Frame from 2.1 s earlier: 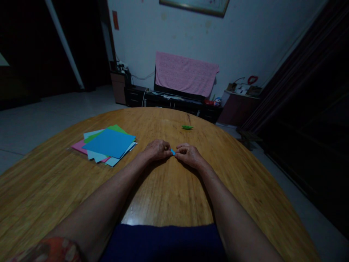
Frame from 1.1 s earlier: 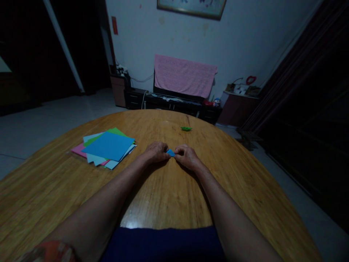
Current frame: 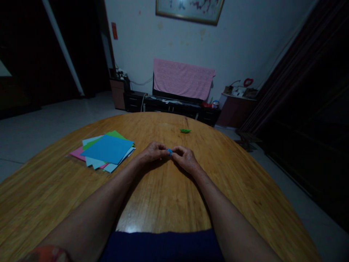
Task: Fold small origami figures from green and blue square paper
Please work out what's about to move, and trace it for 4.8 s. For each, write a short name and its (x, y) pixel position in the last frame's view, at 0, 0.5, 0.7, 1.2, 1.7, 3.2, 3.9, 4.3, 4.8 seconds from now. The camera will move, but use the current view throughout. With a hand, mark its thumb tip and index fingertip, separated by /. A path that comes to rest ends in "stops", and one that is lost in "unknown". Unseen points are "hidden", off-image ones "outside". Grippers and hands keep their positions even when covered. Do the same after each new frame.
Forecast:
right hand: (172, 154)/(171, 153) (172, 153)/(169, 153) (171, 154)/(169, 154) (168, 157)/(169, 154) (171, 155)/(171, 153) (172, 157)/(172, 154) (173, 157)/(172, 153) (173, 150)/(174, 147) (172, 150)/(173, 147)

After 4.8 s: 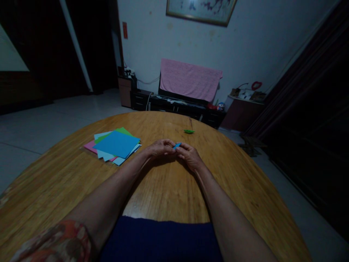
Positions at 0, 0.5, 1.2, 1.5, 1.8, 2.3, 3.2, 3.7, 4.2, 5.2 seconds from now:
small folded blue origami paper: (177, 146) (175, 147) (175, 148) (174, 152) (173, 153) (172, 156) (173, 155) (173, 151) (174, 150) (174, 147)
left hand: (176, 152)/(175, 147) (175, 153)/(174, 149) (173, 152)/(174, 149) (171, 152)/(174, 149) (170, 153)/(174, 151) (166, 155)/(171, 155) (169, 156)/(169, 157) (175, 154)/(172, 153) (172, 152)/(168, 154) (174, 149)/(171, 151)
right hand: (176, 149)/(176, 146) (175, 149)/(173, 147) (176, 150)/(172, 147) (176, 153)/(172, 151) (176, 153)/(174, 151) (176, 155)/(172, 155) (174, 156)/(175, 155) (173, 154)/(173, 154) (172, 155)/(172, 151) (172, 152)/(172, 156)

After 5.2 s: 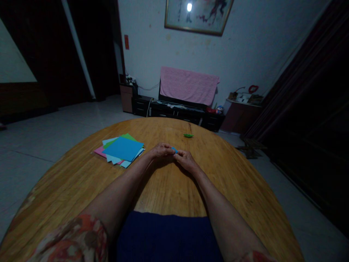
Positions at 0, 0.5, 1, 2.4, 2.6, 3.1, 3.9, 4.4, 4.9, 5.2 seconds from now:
small folded blue origami paper: (174, 151) (172, 153) (172, 153) (171, 156) stops

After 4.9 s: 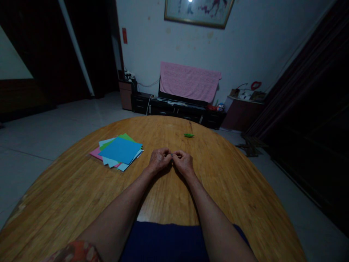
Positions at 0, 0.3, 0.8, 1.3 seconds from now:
left hand: (169, 156)/(171, 157) (169, 156)/(170, 157) (169, 155)/(170, 156) (168, 151)/(167, 151)

